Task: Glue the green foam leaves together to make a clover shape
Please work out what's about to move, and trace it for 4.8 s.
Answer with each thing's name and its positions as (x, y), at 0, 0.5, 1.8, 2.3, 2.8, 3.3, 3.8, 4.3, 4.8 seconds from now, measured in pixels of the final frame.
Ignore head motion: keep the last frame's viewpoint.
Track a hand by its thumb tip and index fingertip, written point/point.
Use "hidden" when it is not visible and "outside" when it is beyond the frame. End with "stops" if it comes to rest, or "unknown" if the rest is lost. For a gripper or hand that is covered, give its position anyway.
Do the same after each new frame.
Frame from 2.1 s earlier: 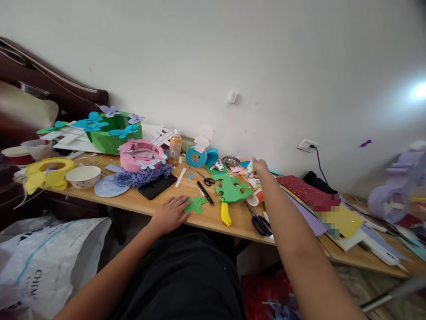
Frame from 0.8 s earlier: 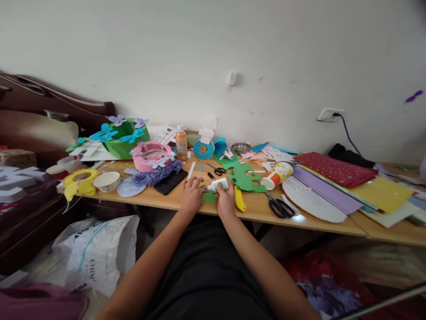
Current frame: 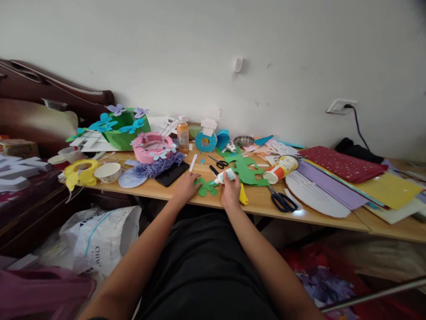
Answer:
right hand: (226, 172)/(228, 173) (223, 174)/(227, 172) (218, 177)/(223, 175) (218, 177)/(222, 175) (218, 177)/(223, 176) (219, 178)/(223, 176) (219, 178)/(222, 176) (219, 178)/(223, 176) (222, 176)/(227, 175)

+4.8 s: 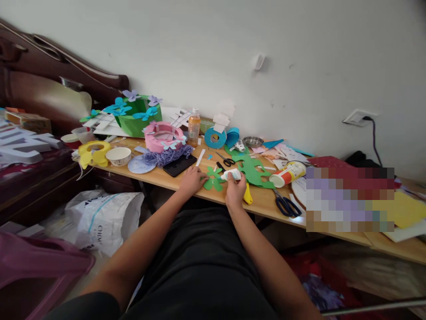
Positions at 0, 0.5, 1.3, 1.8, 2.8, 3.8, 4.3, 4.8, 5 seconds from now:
small white glue bottle: (232, 175) (248, 167) (237, 168) stops
small green foam leaf cutout: (214, 172) (216, 172) (212, 172) (214, 180) stops
left hand: (208, 179)/(207, 177) (208, 173)/(206, 172) (210, 165)/(210, 167) (205, 178)/(209, 174) (207, 181)/(211, 178) stops
right hand: (230, 172)/(235, 171) (249, 166)/(252, 166) (222, 171)/(217, 165) (223, 176)/(218, 174) (220, 182)/(212, 179) stops

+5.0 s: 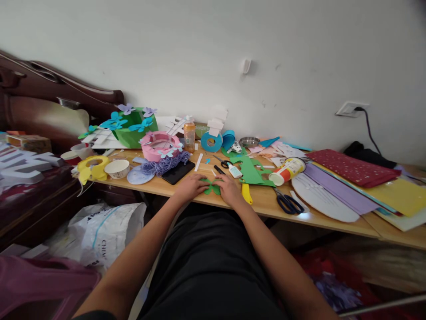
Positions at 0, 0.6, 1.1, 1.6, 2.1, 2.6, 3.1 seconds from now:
small white glue bottle: (235, 171) (234, 170) (229, 168) (212, 179) (217, 217) (220, 220) (220, 222)
left hand: (208, 187)/(211, 185) (209, 188)/(213, 184) (203, 176)/(206, 173) (206, 168)/(207, 167) (223, 204)/(225, 211) (227, 216)/(229, 224) (226, 218)/(230, 224)
right hand: (222, 185)/(212, 184) (243, 173)/(237, 166) (228, 174)/(230, 168) (210, 184)/(211, 178) (203, 221)/(204, 219) (206, 221)/(206, 224) (205, 221)/(207, 226)

